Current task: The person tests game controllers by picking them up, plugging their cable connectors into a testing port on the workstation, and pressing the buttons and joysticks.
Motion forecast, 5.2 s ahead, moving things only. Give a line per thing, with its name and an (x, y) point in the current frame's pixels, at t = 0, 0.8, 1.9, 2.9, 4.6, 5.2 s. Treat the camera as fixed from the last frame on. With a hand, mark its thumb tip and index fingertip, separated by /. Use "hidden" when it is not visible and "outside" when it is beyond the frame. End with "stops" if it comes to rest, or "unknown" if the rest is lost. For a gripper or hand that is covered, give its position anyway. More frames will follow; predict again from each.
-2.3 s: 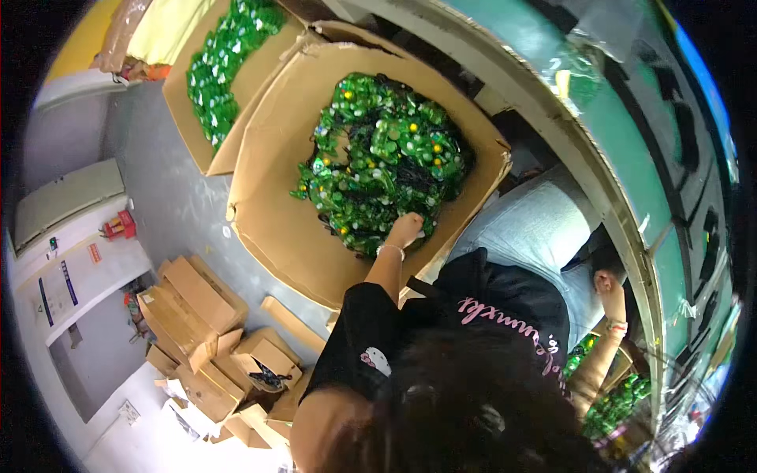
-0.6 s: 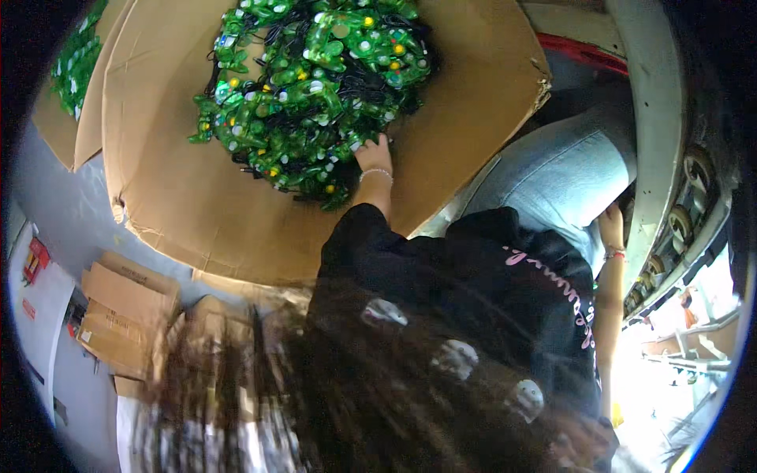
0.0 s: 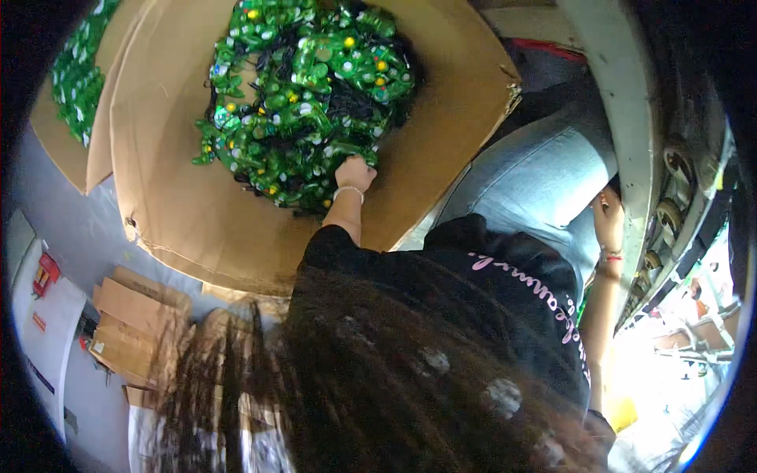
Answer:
translucent green game controller with black cable: hidden (548, 296) (472, 91) (463, 92) hidden hidden
left hand: (372, 173)/(360, 173) (546, 215)/(552, 234) (410, 111)/(431, 124) (252, 128)/(243, 129) (636, 169)/(621, 157) (625, 254)/(612, 235)
right hand: (596, 194)/(596, 193) (516, 164)/(548, 96) (595, 243)/(587, 212) (564, 189)/(568, 150) (566, 260)/(569, 197) (608, 322)/(607, 318)

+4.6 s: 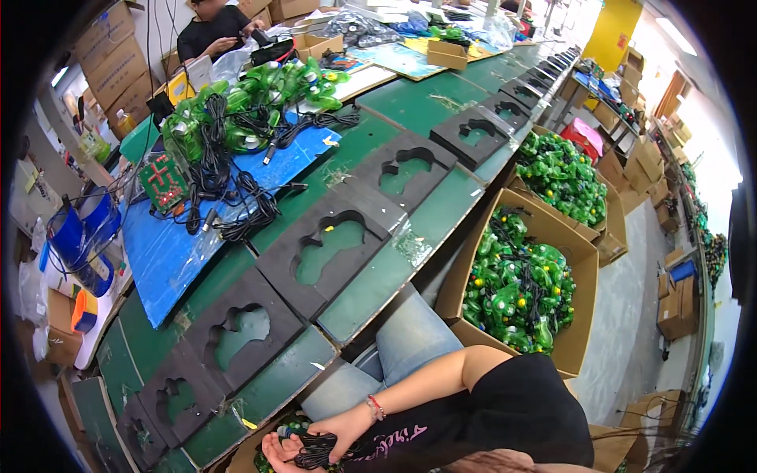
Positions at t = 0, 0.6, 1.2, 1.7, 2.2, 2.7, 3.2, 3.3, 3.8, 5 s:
translucent green game controller with black cable: hidden hidden hidden hidden outside (120, 286) (134, 267) (131, 277) (145, 255) (156, 268)
translucent green game controller with black cable: hidden hidden hidden hidden outside (128, 355) (124, 298) (135, 306) hidden hidden
left hand: (274, 443)/(279, 436) (301, 465)/(307, 454) (307, 444)/(307, 436) (284, 467)/(285, 465) outside (60, 265)/(71, 266) (88, 233)/(96, 232) (97, 241)/(101, 239) (185, 218)/(184, 226) (166, 298)/(142, 284)
right hand: (335, 463)/(314, 447) (359, 456)/(345, 466) (396, 460)/(386, 470) (374, 428)/(327, 412) (361, 443)/(314, 439) (374, 368)/(367, 364) (366, 343)/(363, 349) (364, 339)/(361, 346) (370, 335)/(369, 340) (373, 351)/(369, 346)

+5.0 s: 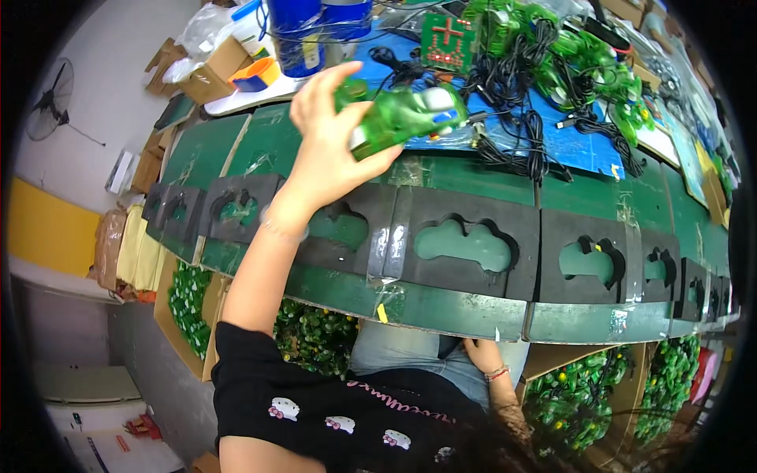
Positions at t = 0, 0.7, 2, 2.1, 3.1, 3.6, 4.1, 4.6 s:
translucent green game controller with black cable: (400, 116) (248, 384) (393, 333) (388, 336) (403, 347) (406, 353) (411, 352) (416, 350)
left hand: (384, 151)/(369, 114) (270, 370)/(276, 373) (365, 343)/(384, 309) (368, 345)/(390, 311) (380, 359)/(404, 323) (382, 364)/(410, 329) (390, 364)/(415, 331) (393, 361)/(427, 329)
right hand: (462, 338)/(463, 330) (412, 323)/(381, 269) (501, 224)/(499, 200) (497, 206)/(496, 182) (486, 171)/(506, 173) (479, 168)/(508, 181) (392, 332)/(403, 222) unknown

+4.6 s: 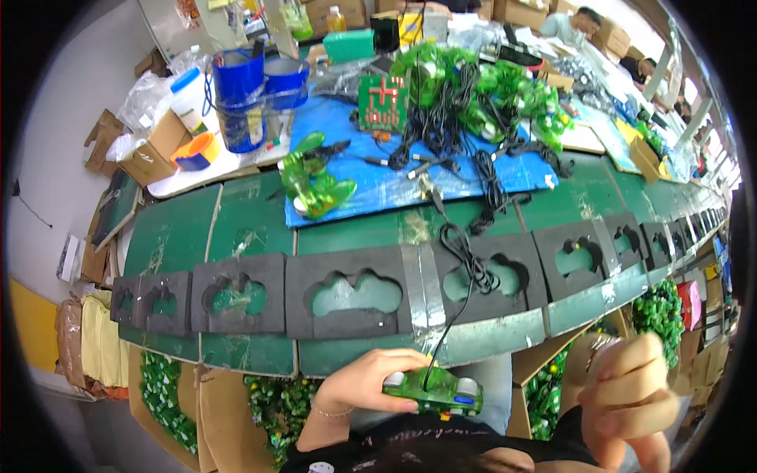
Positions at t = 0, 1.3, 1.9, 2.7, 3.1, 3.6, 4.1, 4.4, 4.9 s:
translucent green game controller with black cable: (433, 391) (439, 328) (449, 330) (461, 326) (461, 329) (449, 344) (478, 389) (503, 398) (437, 396)
left hand: (415, 408)/(435, 370) (428, 345)/(407, 289) (435, 347)/(417, 292) unknown

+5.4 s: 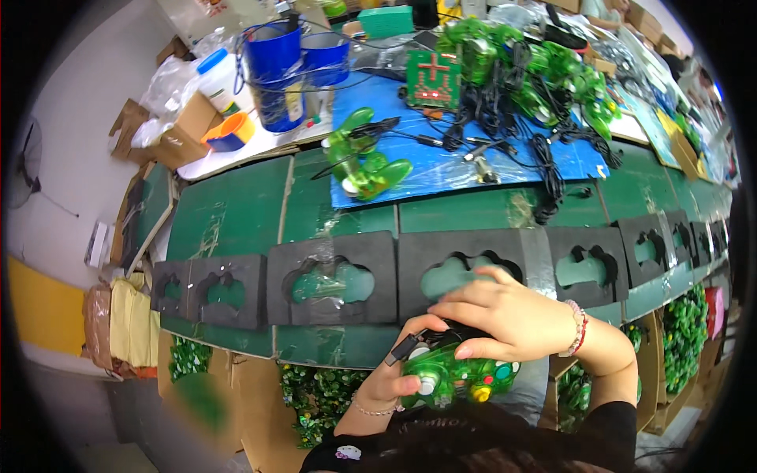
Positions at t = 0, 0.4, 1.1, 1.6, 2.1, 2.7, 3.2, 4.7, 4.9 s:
translucent green game controller with black cable: (455, 372) (391, 372) (396, 376) (412, 372) (430, 370) (443, 368) (452, 368) (478, 375) (482, 375)
bundled black cable: (548, 173) (548, 173) (548, 173) (549, 177) (554, 173) (559, 159) (553, 136) (564, 160) (564, 160)
left hand: (417, 387)/(441, 324) (337, 377)/(372, 322) (333, 373)/(367, 330) (347, 371)/(376, 321) (366, 373)/(391, 318) (384, 373)/(406, 319) (398, 372)/(418, 316) (442, 391)/(457, 330) (449, 391)/(463, 330)
right hand: (459, 358)/(443, 311) (398, 333)/(387, 292) (400, 334)/(398, 301) (537, 229)/(537, 212) (536, 219)/(548, 192) (576, 185)/(573, 161) (549, 104)/(549, 99) (568, 211)/(578, 181) (559, 215)/(574, 183)

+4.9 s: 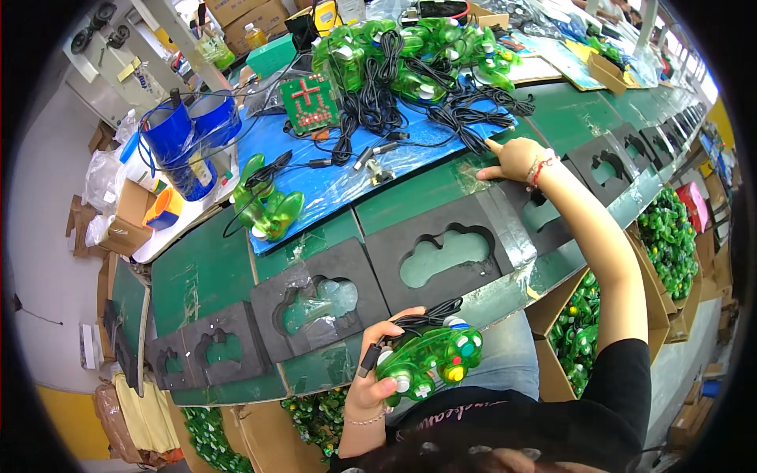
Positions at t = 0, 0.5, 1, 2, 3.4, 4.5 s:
translucent green game controller with black cable: (428, 359) (433, 358) (438, 355) (464, 371) (456, 344) (445, 375)
yellow sheet of red stickers: hidden (482, 155) (487, 148) (450, 257) (464, 241) (464, 241)
left hand: (398, 383)/(397, 324) (401, 380)/(407, 322) (414, 378)/(419, 320) (452, 405)/(475, 360) (404, 360)/(425, 306) (396, 416)/(400, 378)
right hand: (478, 177)/(486, 139) (496, 159)/(505, 151) (500, 159)/(508, 149) (491, 269)/(490, 262) (505, 308)/(505, 300) (498, 350)/(494, 346)

